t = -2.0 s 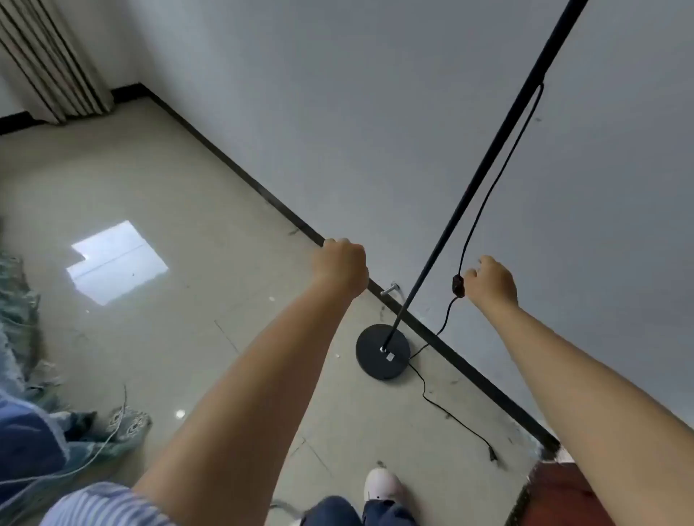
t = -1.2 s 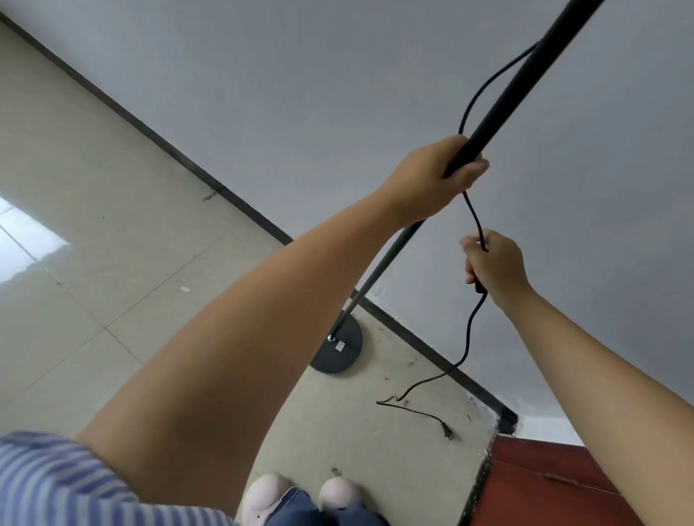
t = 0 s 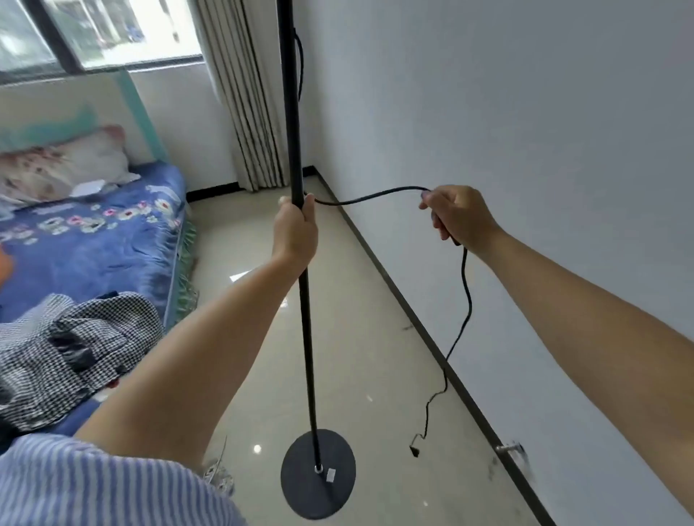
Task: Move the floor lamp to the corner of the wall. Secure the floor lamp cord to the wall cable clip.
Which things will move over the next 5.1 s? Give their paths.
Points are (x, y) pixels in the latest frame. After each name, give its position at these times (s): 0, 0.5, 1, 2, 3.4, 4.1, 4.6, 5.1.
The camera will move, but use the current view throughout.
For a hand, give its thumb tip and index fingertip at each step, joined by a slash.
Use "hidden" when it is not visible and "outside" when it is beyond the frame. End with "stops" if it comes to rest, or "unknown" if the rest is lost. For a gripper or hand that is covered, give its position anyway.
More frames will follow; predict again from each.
black floor lamp with white shade: (296, 174) (261, 124) (256, 88) (243, 70) (278, 67) (279, 55) (290, 58) (288, 43)
black lamp cord with switch and plug: (457, 239) (315, 110) (275, 74) (253, 61) (265, 57) (267, 64) (277, 66) (281, 58)
left hand: (304, 191)/(303, 203) (265, 142)/(263, 148) (259, 108)/(258, 113) (243, 85)/(241, 87) (269, 79)/(271, 81) (255, 68)/(257, 68) (262, 35)/(263, 40) (274, 23)/(277, 20)
right hand: (424, 196)/(425, 220) (278, 61)/(289, 84) (250, 51)/(256, 58) (239, 50)/(245, 55) (266, 52)/(263, 51) (268, 57)/(265, 55) (274, 58)/(275, 62) (276, 52)/(282, 54)

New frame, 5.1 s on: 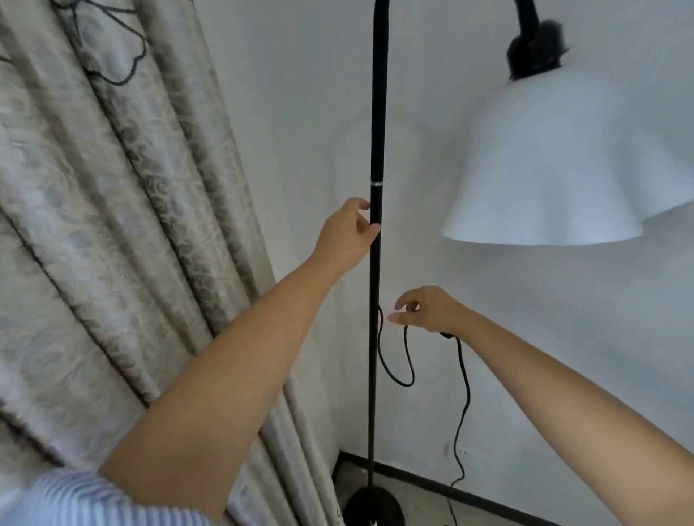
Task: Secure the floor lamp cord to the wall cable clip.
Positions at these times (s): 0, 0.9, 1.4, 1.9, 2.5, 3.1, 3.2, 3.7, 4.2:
black floor lamp with white shade: (375, 260) (364, 370) (358, 436) stops
black lamp cord with switch and plug: (450, 335) (507, 362) (532, 486) outside outside (575, 503) (551, 485) (466, 450) (431, 432)
right hand: (385, 315)/(392, 308) (443, 326)/(454, 344) (480, 441)/(470, 444) outside outside (626, 517)/outside (593, 494)/(593, 507) (510, 467)/(505, 474) (472, 437)/(462, 435)

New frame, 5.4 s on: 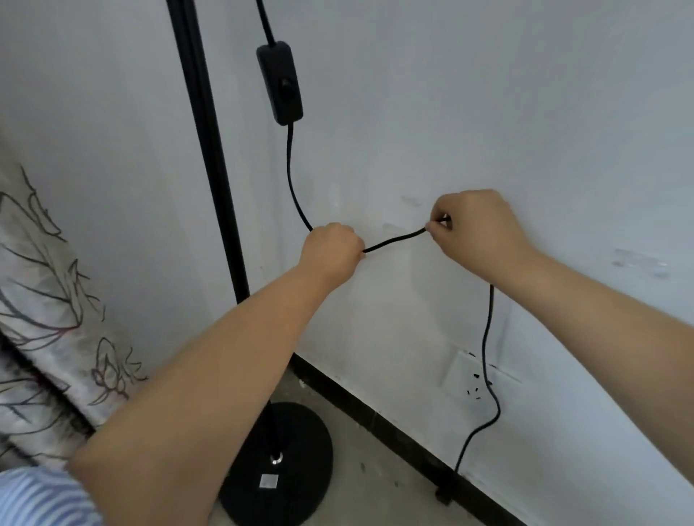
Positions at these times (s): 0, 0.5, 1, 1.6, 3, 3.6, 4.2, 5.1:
black lamp cord with switch and plug: (374, 247) (381, 236) (393, 230) (401, 225) (437, 293) (581, 291) (618, 268) (669, 279)
left hand: (358, 244)/(353, 246) (370, 228)/(364, 231) (365, 254)/(361, 253) (353, 240)/(357, 239) (396, 289)/(420, 281) (544, 277)/(537, 277) (573, 262)/(562, 264) (619, 261)/(640, 259)
right hand: (432, 213)/(433, 219) (441, 196)/(445, 203) (485, 193)/(486, 200) (491, 194)/(496, 203) (497, 368)/(481, 362) (689, 314)/outside outside outside

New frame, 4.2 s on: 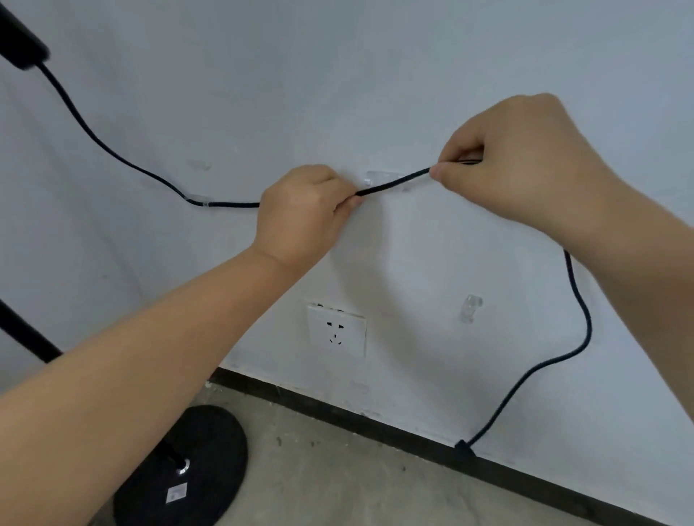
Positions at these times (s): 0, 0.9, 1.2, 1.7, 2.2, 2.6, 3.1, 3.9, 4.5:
black lamp cord with switch and plug: (374, 190) (416, 190) (403, 188) (407, 188) (426, 224) (435, 233) (399, 216) (444, 332) (424, 355)
left hand: (346, 193)/(343, 197) (379, 183)/(395, 177) (419, 223)/(438, 226) (445, 307)/(444, 308) (466, 299)/(476, 313) (475, 294)/(468, 300) (425, 312)/(439, 299) (418, 399)/(420, 390) (382, 417)/(391, 436)
right hand: (436, 153)/(433, 170) (484, 206)/(479, 217) (520, 314)/(506, 341) (475, 378)/(462, 399) (507, 362)/(500, 395) (523, 349)/(519, 375) (445, 392)/(446, 417) (420, 448)/(426, 476) (421, 473)/(410, 459)

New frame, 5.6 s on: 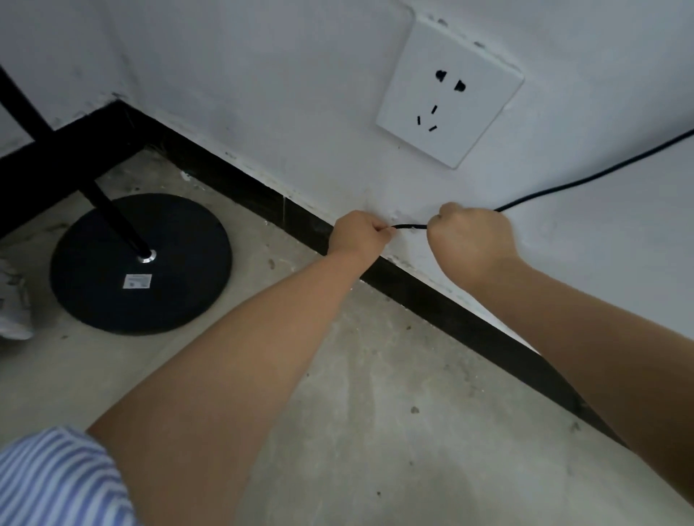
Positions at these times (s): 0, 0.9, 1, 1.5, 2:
black lamp cord with switch and plug: (542, 193) (558, 198) (558, 197) (590, 202) (610, 205)
left hand: (389, 225)/(391, 236) (383, 216)/(381, 225) (381, 211)/(376, 218) (357, 196)/(372, 194) (372, 157)/(389, 127)
right hand: (464, 234)/(454, 250) (484, 313)/(466, 300) (474, 314)/(461, 299) (461, 299)/(458, 277) (481, 297)/(477, 292)

